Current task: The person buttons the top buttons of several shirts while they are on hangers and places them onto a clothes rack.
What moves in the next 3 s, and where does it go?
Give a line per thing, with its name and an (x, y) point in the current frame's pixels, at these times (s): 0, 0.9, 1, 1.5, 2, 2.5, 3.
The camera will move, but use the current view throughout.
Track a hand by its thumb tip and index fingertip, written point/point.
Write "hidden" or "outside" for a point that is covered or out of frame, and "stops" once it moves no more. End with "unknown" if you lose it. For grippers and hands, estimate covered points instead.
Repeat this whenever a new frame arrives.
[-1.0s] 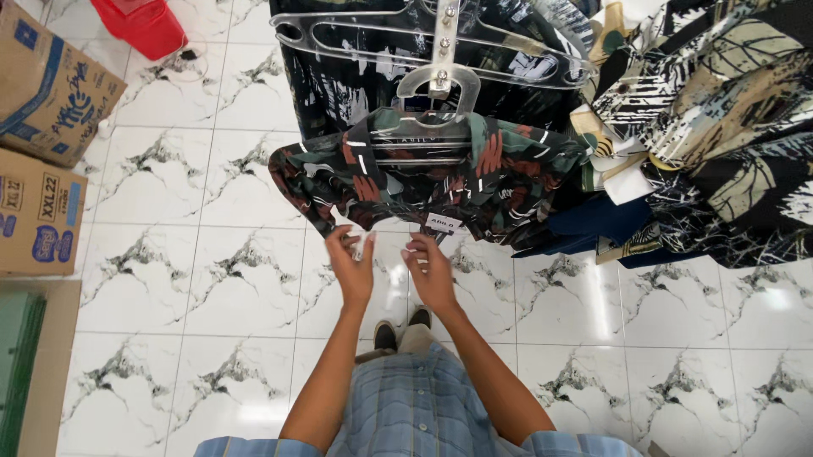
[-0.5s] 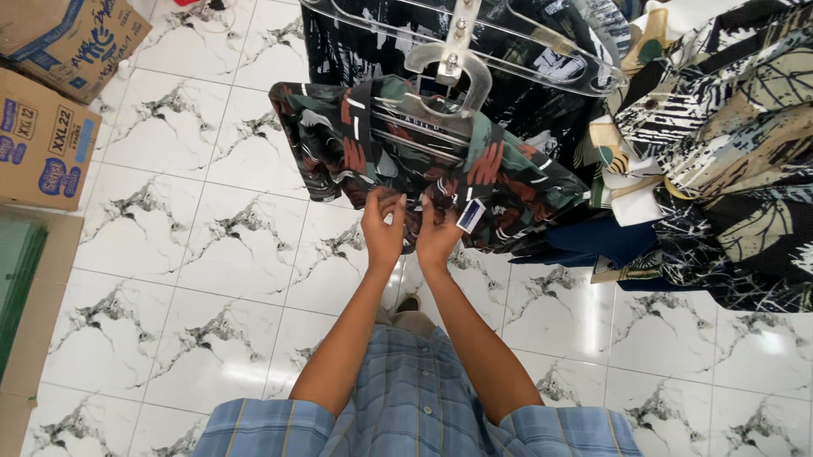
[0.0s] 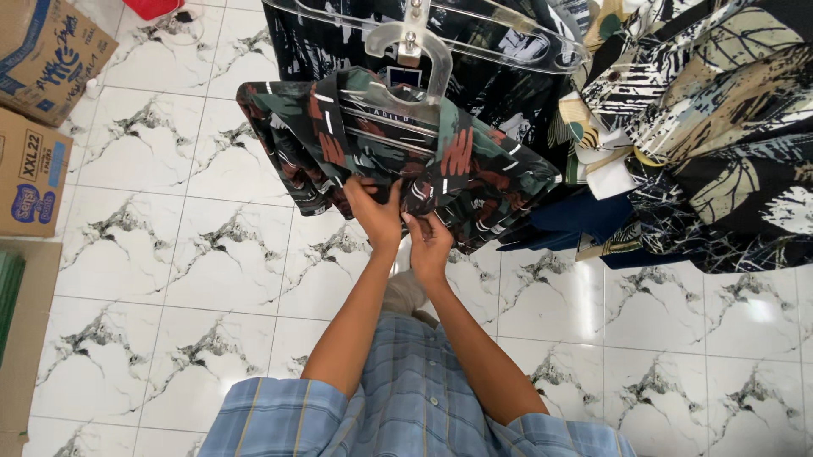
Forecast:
left hand: (393, 180)/(369, 181) (398, 214)/(400, 208) (403, 217)/(402, 211) (408, 218)/(393, 209) (397, 219)/(382, 211) (392, 224)/(387, 210) (404, 224)/(396, 219)
right hand: (407, 215)/(408, 213) (412, 223)/(410, 225) (412, 226)/(411, 225) (421, 223)/(422, 229) (412, 226)/(407, 226) (403, 228)/(410, 224) (404, 232)/(411, 229)

